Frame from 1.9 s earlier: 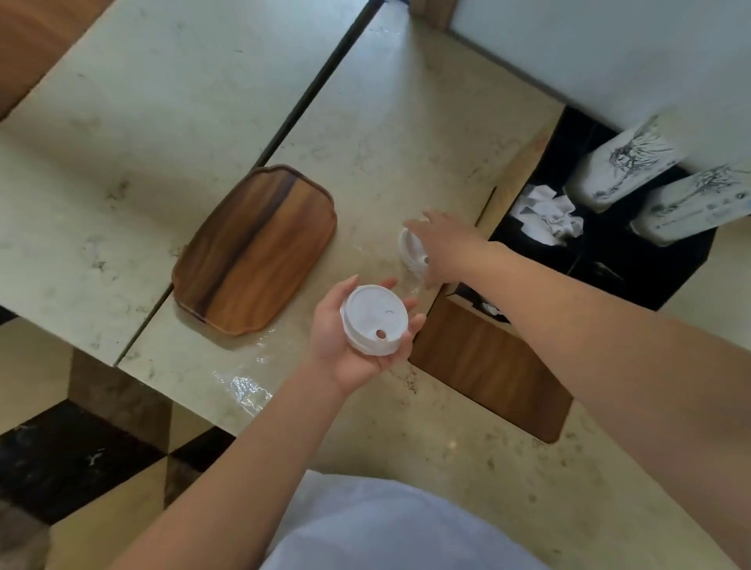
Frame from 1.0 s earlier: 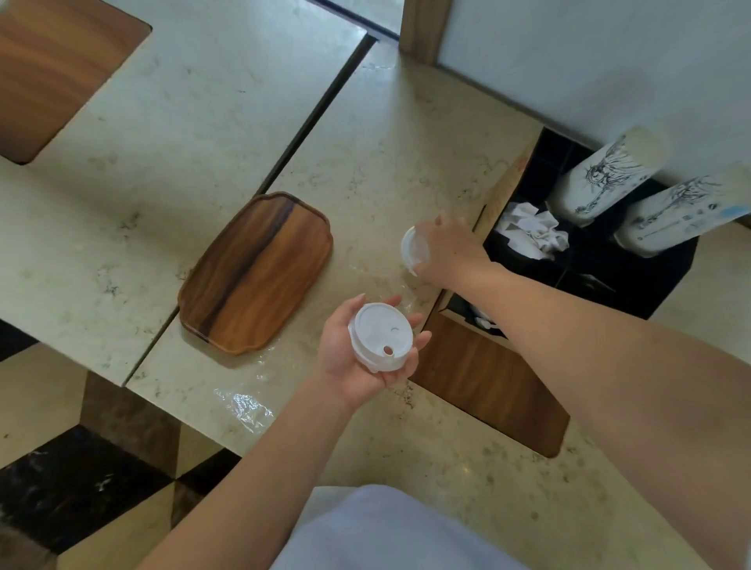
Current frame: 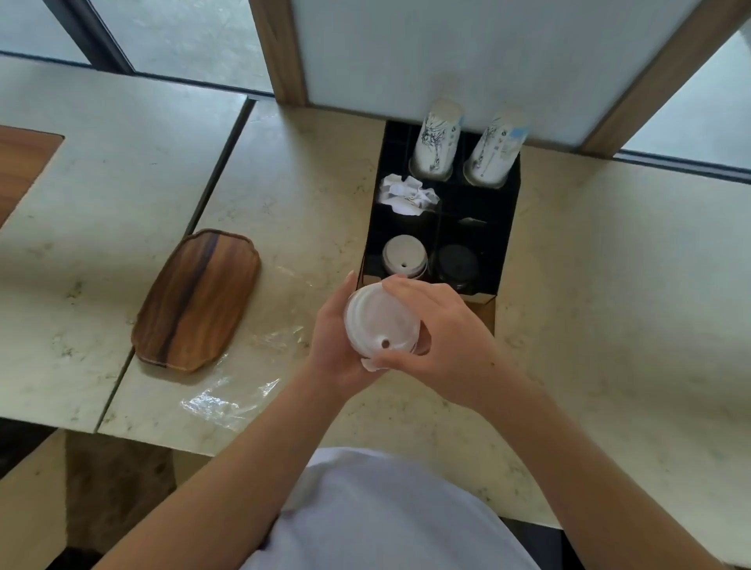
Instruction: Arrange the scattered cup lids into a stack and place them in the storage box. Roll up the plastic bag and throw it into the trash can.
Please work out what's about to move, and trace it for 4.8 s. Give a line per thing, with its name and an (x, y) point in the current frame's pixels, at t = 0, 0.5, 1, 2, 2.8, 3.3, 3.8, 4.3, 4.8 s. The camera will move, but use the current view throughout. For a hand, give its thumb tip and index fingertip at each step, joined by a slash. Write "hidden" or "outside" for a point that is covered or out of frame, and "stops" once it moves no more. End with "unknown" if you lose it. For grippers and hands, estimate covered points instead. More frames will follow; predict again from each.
stack of white cup lids: (378, 324) (382, 332) (402, 316) (410, 257) (394, 255) (395, 258) (393, 256) (392, 257) (401, 257)
white cup lid: (385, 319) (391, 328) (406, 309) hidden hidden hidden hidden hidden hidden
left hand: (361, 277)/(413, 291) (367, 285)/(411, 291) (387, 266)/(432, 291) (386, 255)/(393, 256) (387, 262)/(388, 244) (387, 265)/(393, 249) (401, 266)/(390, 238) (369, 303)/(372, 291) (200, 420)/(202, 437)
right hand: (370, 354)/(387, 279) (379, 364)/(393, 286) (390, 339)/(403, 272) (393, 265)/(395, 221) (407, 273)/(396, 230) (407, 277)/(396, 233) (411, 268)/(402, 237) (407, 266)/(399, 232) (289, 333)/(313, 343)

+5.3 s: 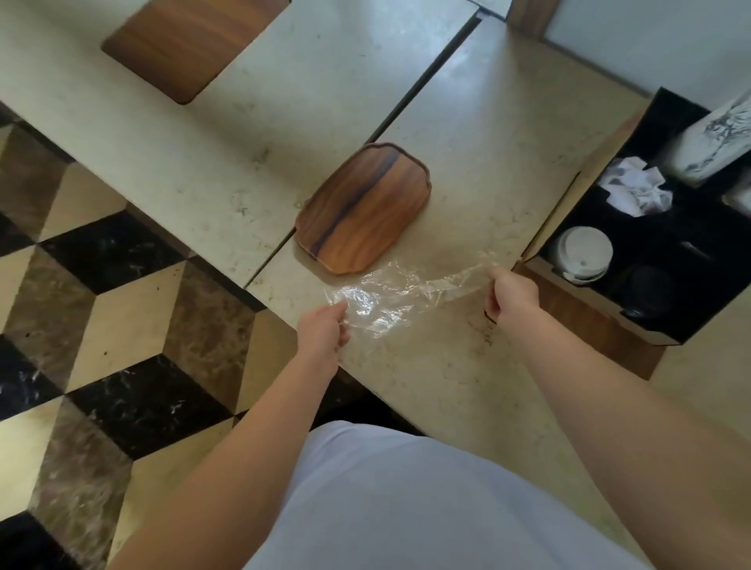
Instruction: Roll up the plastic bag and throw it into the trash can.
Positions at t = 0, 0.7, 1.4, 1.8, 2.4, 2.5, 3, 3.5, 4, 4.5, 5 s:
clear plastic bag: (405, 295) (522, 415) (552, 433) (525, 411) (509, 377) (502, 399) (478, 415) (482, 431) stops
left hand: (345, 306)/(346, 314) (498, 326)/(479, 338) (490, 377)/(483, 382) (476, 347)/(477, 352) (515, 333)/(511, 331) (514, 332)/(518, 325) (545, 322)/(541, 312) (517, 323)/(514, 330) (502, 331)/(508, 333) (528, 337)/(529, 323) (528, 333)/(521, 337)
right hand: (484, 275)/(488, 279) (630, 462)/(655, 461) (509, 441)/(520, 394) (535, 456)/(548, 421) (507, 398)/(540, 380) (554, 373)/(588, 362) (579, 355)/(578, 355) (595, 374)/(592, 379) (586, 382)/(578, 373) (567, 370)/(577, 362) (575, 374)/(574, 377)

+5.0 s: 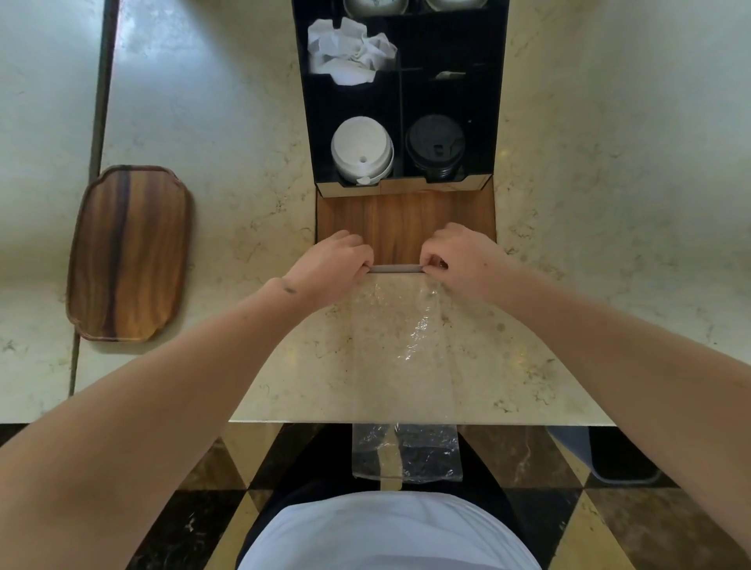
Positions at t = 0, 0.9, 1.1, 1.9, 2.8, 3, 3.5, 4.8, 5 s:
left hand: (363, 260)/(362, 268) (370, 272)/(364, 276) (371, 274)/(369, 260) (340, 295)/(353, 294) (361, 285)/(364, 283) (363, 287)/(365, 286) (356, 296)/(361, 301) (368, 301)/(371, 290) (368, 303)/(371, 300)
right hand: (429, 266)/(430, 269) (420, 283)/(430, 279) (419, 282)/(422, 269) (439, 295)/(439, 293) (430, 299)/(434, 290) (434, 298)/(435, 292) (443, 298)/(446, 306) (436, 315)/(437, 305) (438, 312)/(443, 316)

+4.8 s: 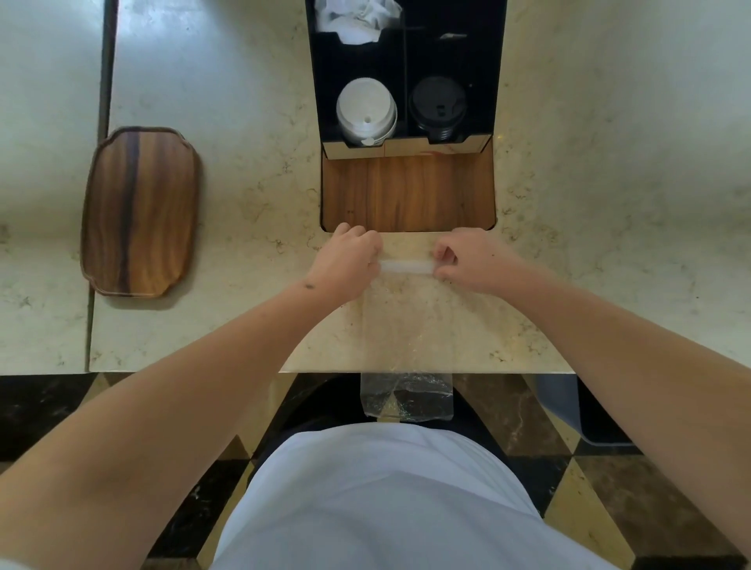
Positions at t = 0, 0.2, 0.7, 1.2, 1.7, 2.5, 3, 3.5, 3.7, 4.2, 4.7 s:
left hand: (372, 258)/(375, 248) (372, 260)/(375, 258) (370, 266)/(370, 271) (354, 275)/(371, 275) (371, 275)/(366, 279) (362, 283)/(363, 289) (374, 292)/(368, 294) (373, 278)/(375, 280) (372, 278)/(374, 284) (372, 298)/(368, 304) (369, 289)/(376, 277)
right hand: (437, 271)/(438, 263) (439, 269)/(443, 273) (438, 269)/(439, 268) (448, 271)/(446, 272) (441, 269)/(442, 265) (452, 274)/(458, 281) (446, 283)/(448, 281) (439, 281)/(438, 277) (441, 280)/(441, 282) (447, 291)/(450, 294) (443, 289)/(440, 288)

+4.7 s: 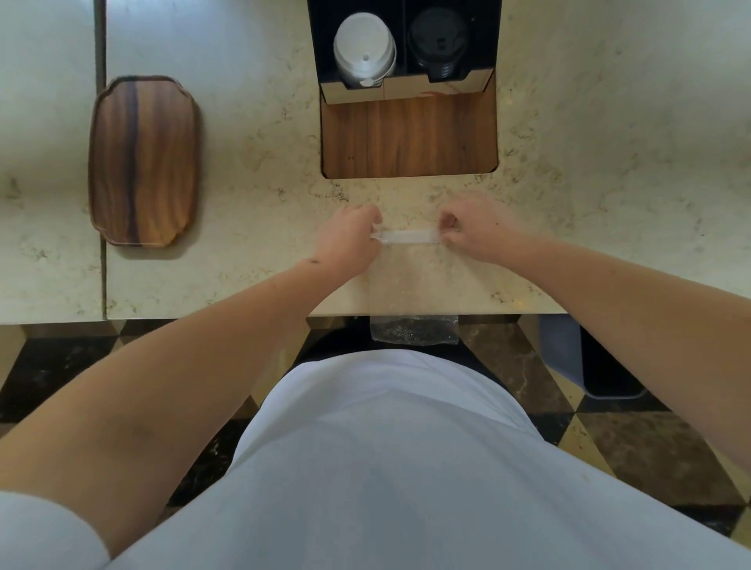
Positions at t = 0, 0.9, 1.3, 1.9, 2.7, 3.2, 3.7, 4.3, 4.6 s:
clear plastic bag: (413, 282) (414, 288) (414, 288) (410, 287) (417, 292) stops
left hand: (371, 234)/(378, 223) (369, 241)/(376, 243) (359, 252)/(370, 255) (376, 247)/(376, 239) (373, 271)/(367, 275) (379, 260)/(381, 254) (367, 272)/(370, 273) (380, 282)/(371, 283) (381, 271)/(380, 264)
right hand: (444, 233)/(442, 232) (453, 241)/(456, 244) (468, 247)/(457, 251) (440, 250)/(442, 242) (453, 264)/(456, 262) (436, 263)/(439, 260) (448, 263)/(453, 267) (439, 270)/(444, 272) (436, 267)/(439, 265)

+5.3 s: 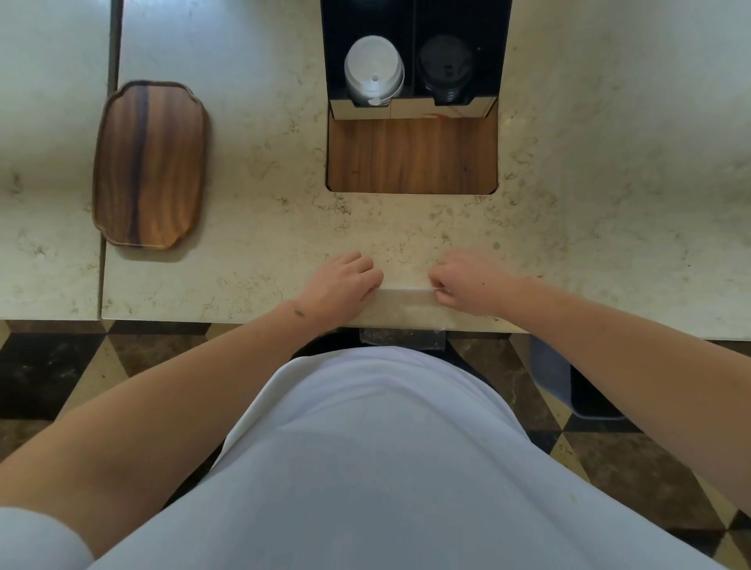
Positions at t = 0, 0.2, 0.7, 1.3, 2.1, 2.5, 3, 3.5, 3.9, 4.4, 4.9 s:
left hand: (369, 284)/(368, 287) (366, 287)/(365, 288) (372, 300)/(370, 299) (371, 287)/(375, 281) (367, 282)/(370, 282) (349, 288)/(355, 292) (363, 301)/(358, 299) (365, 287)/(369, 283) (358, 295)/(355, 302) (348, 301)/(351, 306) (365, 298)/(362, 289)
right hand: (435, 288)/(445, 292) (436, 285)/(444, 288) (436, 296)/(443, 293) (419, 294)/(426, 285) (433, 290)/(435, 291) (441, 290)/(443, 291) (436, 297)/(441, 301) (429, 291)/(429, 288) (437, 296)/(440, 300) (451, 310)/(441, 304) (425, 307)/(430, 303)

